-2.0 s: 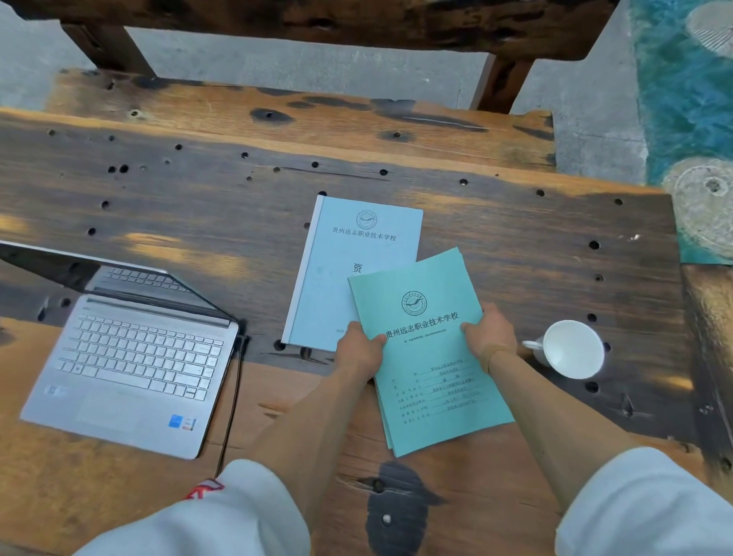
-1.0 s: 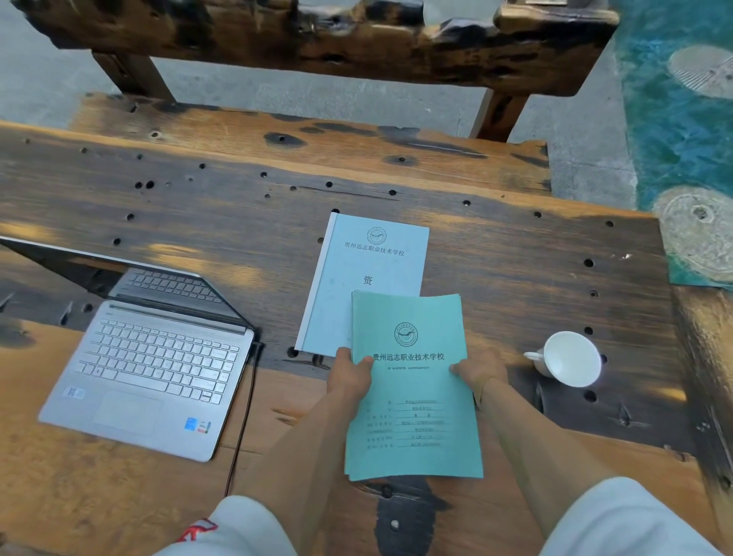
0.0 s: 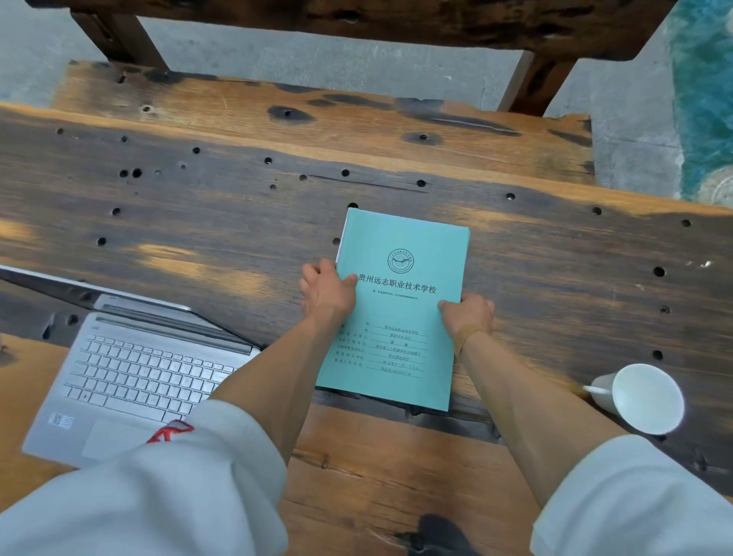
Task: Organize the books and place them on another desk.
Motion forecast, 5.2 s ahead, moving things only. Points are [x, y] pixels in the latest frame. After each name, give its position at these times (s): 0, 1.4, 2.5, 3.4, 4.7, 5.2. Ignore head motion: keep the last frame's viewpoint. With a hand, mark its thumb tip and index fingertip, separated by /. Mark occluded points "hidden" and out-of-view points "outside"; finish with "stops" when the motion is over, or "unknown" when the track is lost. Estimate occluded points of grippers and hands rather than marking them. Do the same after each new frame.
stack of green booklets: [395, 307] [434, 492] outside outside outside outside
light blue booklet: hidden [475, 392] outside [455, 552] hidden hidden
left hand: [350, 274]/[334, 272] [384, 497]/[377, 429] outside outside/[351, 540] outside outside
right hand: [449, 304]/[450, 302] [485, 497]/[498, 465] outside outside outside outside

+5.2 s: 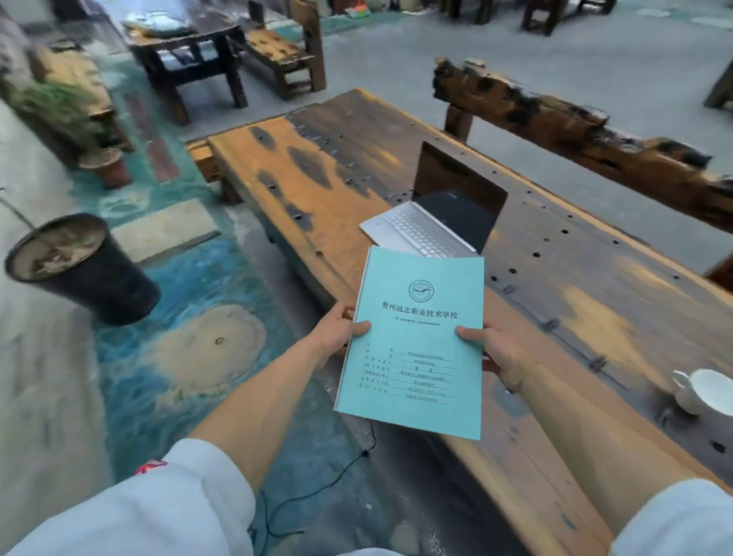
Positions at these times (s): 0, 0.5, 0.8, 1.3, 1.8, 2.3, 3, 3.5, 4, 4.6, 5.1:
stack of green booklets: [416, 342] [262, 325] [195, 310] [155, 282] [166, 216] [181, 177] [159, 141] [162, 123] [202, 97] [243, 94] [250, 113]
left hand: [367, 325]/[362, 311] [217, 329]/[211, 316] [158, 322]/[152, 312] [117, 298]/[112, 291] [132, 231]/[127, 230] [151, 189]/[146, 188] [142, 157]/[140, 155] [150, 135]/[150, 134] [192, 109]/[192, 108] [243, 105]/[247, 104] [248, 119]/[252, 119]
right hand: [456, 329]/[453, 321] [301, 303]/[298, 299] [239, 286]/[239, 283] [193, 257]/[193, 258] [195, 205]/[198, 206] [208, 170]/[210, 171] [189, 141]/[194, 141] [194, 127]/[197, 128] [229, 106]/[231, 107] [268, 110]/[271, 110] [268, 130]/[274, 134]

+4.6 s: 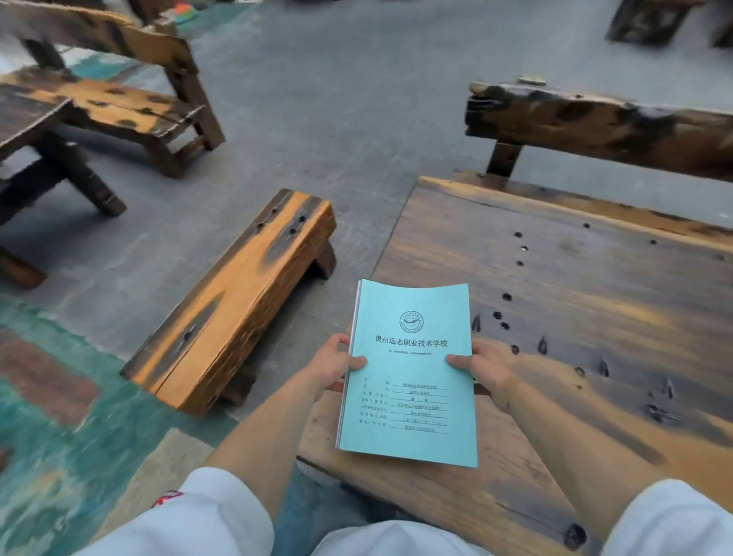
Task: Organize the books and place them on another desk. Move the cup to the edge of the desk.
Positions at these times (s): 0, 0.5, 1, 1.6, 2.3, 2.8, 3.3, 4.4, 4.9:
stack of green booklets: [410, 371] [394, 374] [388, 379] [387, 382] [386, 382] [383, 379] [387, 394] hidden hidden
left hand: [363, 360]/[354, 344] [356, 364]/[352, 350] [352, 372]/[349, 358] [350, 367]/[347, 365] [347, 370]/[343, 366] [364, 338]/[357, 326] [471, 353]/[475, 311] outside outside
right hand: [449, 360]/[445, 351] [432, 379]/[436, 375] [425, 388]/[432, 386] [425, 392]/[432, 395] [422, 395]/[429, 391] [432, 388]/[469, 378] [534, 423]/[587, 406] outside unknown

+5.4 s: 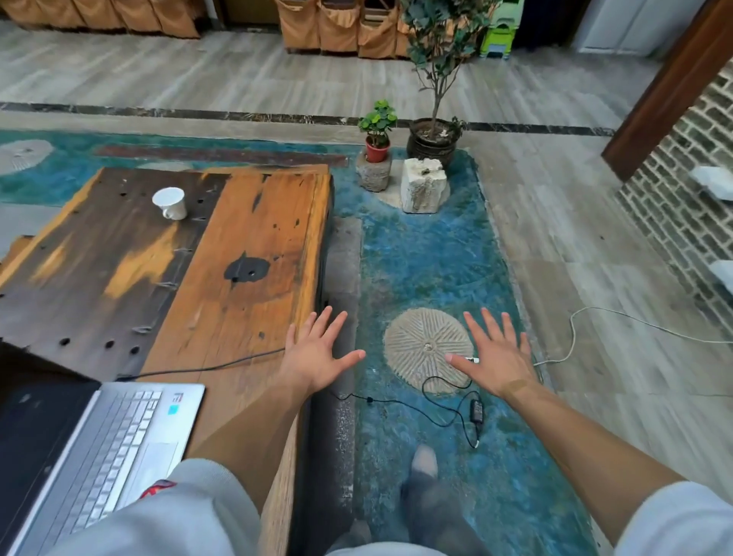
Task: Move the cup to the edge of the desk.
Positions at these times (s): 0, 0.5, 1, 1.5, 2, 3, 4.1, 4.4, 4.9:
left hand: [362, 350]/[344, 310] [407, 250]/[383, 228] [409, 200]/[385, 186] [362, 153]/[341, 146] [309, 135]/[285, 133] [240, 121]/[209, 135] [184, 203]/[154, 213] [176, 214]/[161, 219] [168, 208]/[169, 214]
right hand: [447, 353]/[469, 312] [471, 257]/[483, 228] [462, 204]/[471, 182] [400, 151]/[405, 135] [340, 123]/[339, 109] [251, 116]/[232, 107] [191, 179]/[170, 175] [189, 195]/[166, 194] [191, 193]/[166, 189]

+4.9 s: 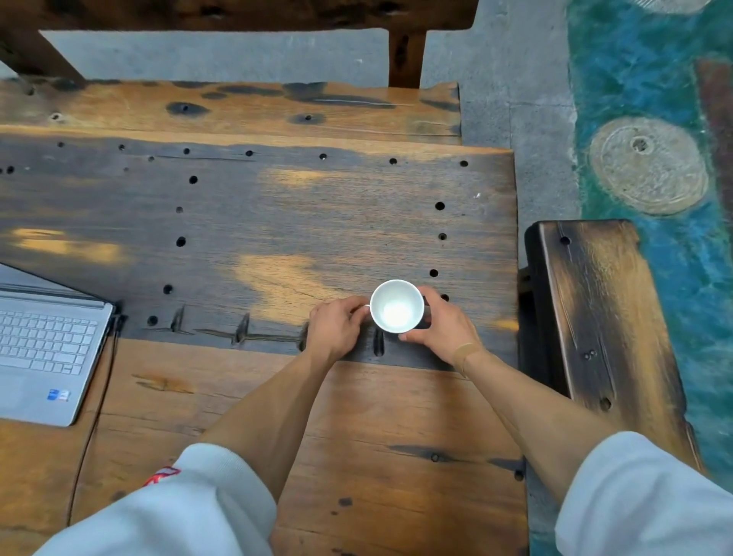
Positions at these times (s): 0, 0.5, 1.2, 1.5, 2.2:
white cup: [396, 306] [424, 368] [482, 551] outside outside
left hand: [365, 304]/[368, 300] [386, 365]/[390, 357] [442, 552]/[442, 533] outside outside
right hand: [397, 339]/[410, 290] [421, 417]/[441, 352] outside/[502, 535] outside outside

